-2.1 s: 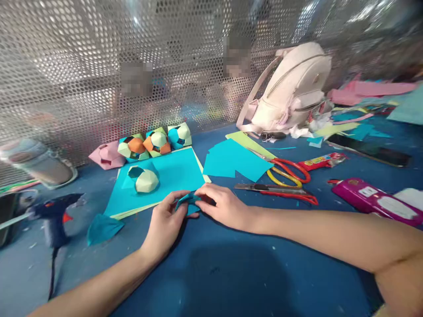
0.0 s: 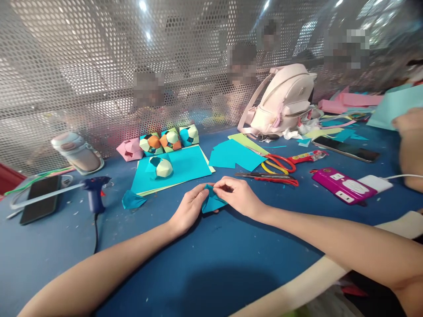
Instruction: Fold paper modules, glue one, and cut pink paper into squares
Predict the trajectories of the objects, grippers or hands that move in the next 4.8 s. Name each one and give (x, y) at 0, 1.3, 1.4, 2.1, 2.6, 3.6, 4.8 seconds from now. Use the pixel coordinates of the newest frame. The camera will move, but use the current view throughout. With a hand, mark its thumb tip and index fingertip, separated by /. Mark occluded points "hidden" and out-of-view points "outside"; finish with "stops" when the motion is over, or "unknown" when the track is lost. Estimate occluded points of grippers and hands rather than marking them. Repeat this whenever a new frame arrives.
teal folded paper module: (212, 202) (215, 201) (216, 202) (218, 206) (216, 196) (218, 203) (220, 208)
left hand: (211, 189)/(218, 183) (211, 189)/(211, 191) (212, 190)/(211, 193) (216, 195)/(218, 197) (211, 189)/(212, 191) (215, 193)/(218, 198) (221, 197)/(221, 205)
right hand: (214, 189)/(215, 194) (219, 188)/(220, 194) (220, 188)/(221, 195) (220, 191)/(219, 195) (218, 191)/(227, 195) (220, 195)/(229, 197) (218, 191)/(218, 198)

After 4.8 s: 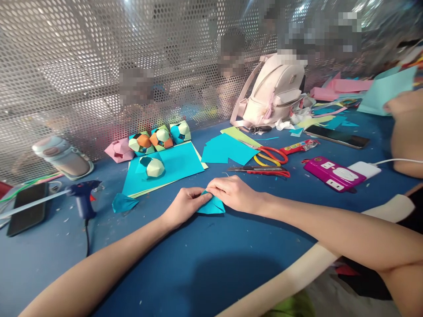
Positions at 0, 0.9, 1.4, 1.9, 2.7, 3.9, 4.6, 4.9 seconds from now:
teal folded paper module: (212, 205) (212, 207) (208, 198) (203, 191) (201, 188) (205, 187) (206, 190) (205, 191)
left hand: (212, 195)/(214, 202) (212, 198)/(212, 207) (207, 191)/(211, 195) (200, 187)/(204, 186) (199, 185)/(200, 190) (201, 180)/(199, 186) (202, 180)/(207, 181) (202, 183)/(205, 186)
right hand: (209, 188)/(209, 195) (210, 196)/(209, 197) (208, 189)/(210, 192) (207, 190)/(213, 191) (207, 189)/(219, 193) (212, 180)/(217, 187) (210, 183)/(214, 191) (209, 182)/(209, 189)

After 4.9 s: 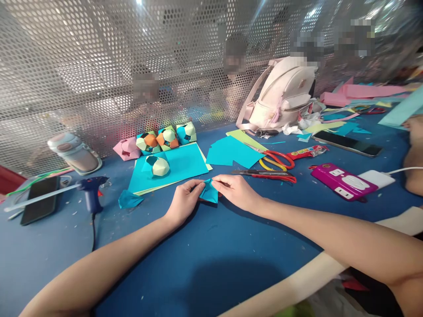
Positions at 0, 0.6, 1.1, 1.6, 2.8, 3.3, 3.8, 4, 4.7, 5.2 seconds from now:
left hand: (206, 184)/(209, 187) (208, 185)/(212, 189) (206, 185)/(208, 188) (206, 187)/(205, 190) (206, 188)/(209, 182) (209, 190)/(213, 186) (208, 183)/(213, 185) (207, 183)/(208, 193) (210, 186)/(210, 195) (211, 190)/(216, 192)
right hand: (213, 183)/(213, 191) (214, 183)/(214, 189) (212, 187)/(221, 195) (213, 187)/(223, 197) (213, 188)/(221, 198) (213, 187)/(218, 196) (214, 183)/(216, 192) (215, 181)/(222, 192) (213, 184)/(214, 191) (214, 180)/(215, 187)

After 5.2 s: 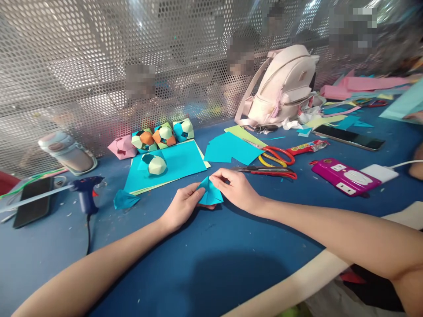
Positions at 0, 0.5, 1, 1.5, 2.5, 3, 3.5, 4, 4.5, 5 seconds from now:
teal folded paper module: (210, 193) (205, 190) (205, 191) (205, 194) (205, 195) (207, 196) (209, 198) (208, 197) (209, 200) (210, 181)
left hand: (209, 189)/(214, 191) (204, 185)/(211, 183) (209, 188)/(210, 185) (211, 190)/(209, 191) (215, 192)/(213, 195) (213, 194)/(212, 197) (211, 195)/(212, 197) (208, 185)/(211, 193) (208, 186)/(207, 200) (213, 202)/(210, 202)
right hand: (212, 178)/(213, 185) (210, 186)/(220, 192) (209, 186)/(219, 193) (209, 189)/(218, 195) (207, 187)/(216, 197) (208, 184)/(210, 194) (205, 185)/(207, 192) (206, 184)/(208, 190) (207, 185)/(209, 193) (209, 171)/(215, 179)

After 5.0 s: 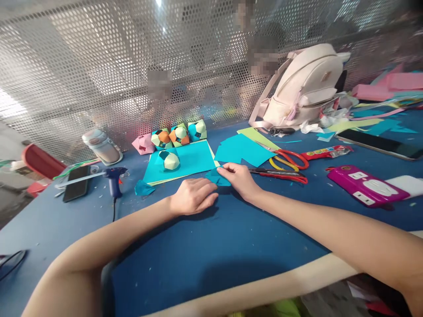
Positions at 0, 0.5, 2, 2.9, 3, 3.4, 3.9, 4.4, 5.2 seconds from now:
teal folded paper module: (217, 178) (216, 179) (215, 192) (216, 198) (215, 198) (218, 193) (214, 202) (214, 204) (213, 208)
teal folded paper module: (143, 188) (143, 188) (163, 194) (198, 204) (196, 205) (201, 206) (204, 206) (203, 212) (203, 207)
left hand: (218, 196)/(216, 196) (153, 167)/(157, 163) (159, 184)/(161, 179) (202, 197)/(200, 192) (200, 197)/(198, 193) (204, 199)/(203, 194) (207, 204)/(210, 193) (202, 205)/(206, 197) (212, 205)/(208, 194)
right hand: (217, 168)/(222, 176) (216, 171)/(223, 178) (214, 183)/(220, 187) (213, 189)/(214, 192) (213, 189)/(213, 191) (217, 181)/(218, 184) (212, 191)/(213, 194) (211, 194)/(213, 193) (211, 198)/(215, 202)

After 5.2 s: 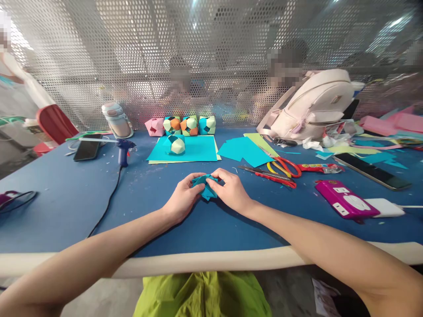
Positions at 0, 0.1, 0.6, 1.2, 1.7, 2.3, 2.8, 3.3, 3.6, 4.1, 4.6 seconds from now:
teal folded paper module: (209, 188) (209, 189) (210, 193) (205, 183) (219, 167) (210, 182) (207, 187) (207, 187) (207, 186) (207, 185) (206, 190)
left hand: (209, 184)/(207, 176) (209, 183)/(209, 177) (210, 185)/(210, 191) (207, 180)/(204, 171) (197, 173)/(196, 170) (207, 177)/(206, 174) (207, 182)/(204, 178) (207, 182)/(198, 182) (206, 182)/(203, 180) (207, 180)/(199, 180) (207, 183)/(202, 184)
right hand: (208, 179)/(211, 184) (208, 179)/(211, 185) (209, 178)/(208, 185) (212, 176)/(210, 182) (228, 161)/(229, 170) (214, 174)/(213, 178) (210, 178)/(210, 183) (211, 178)/(212, 180) (212, 177)/(214, 182) (210, 177)/(212, 179) (212, 179)/(211, 183)

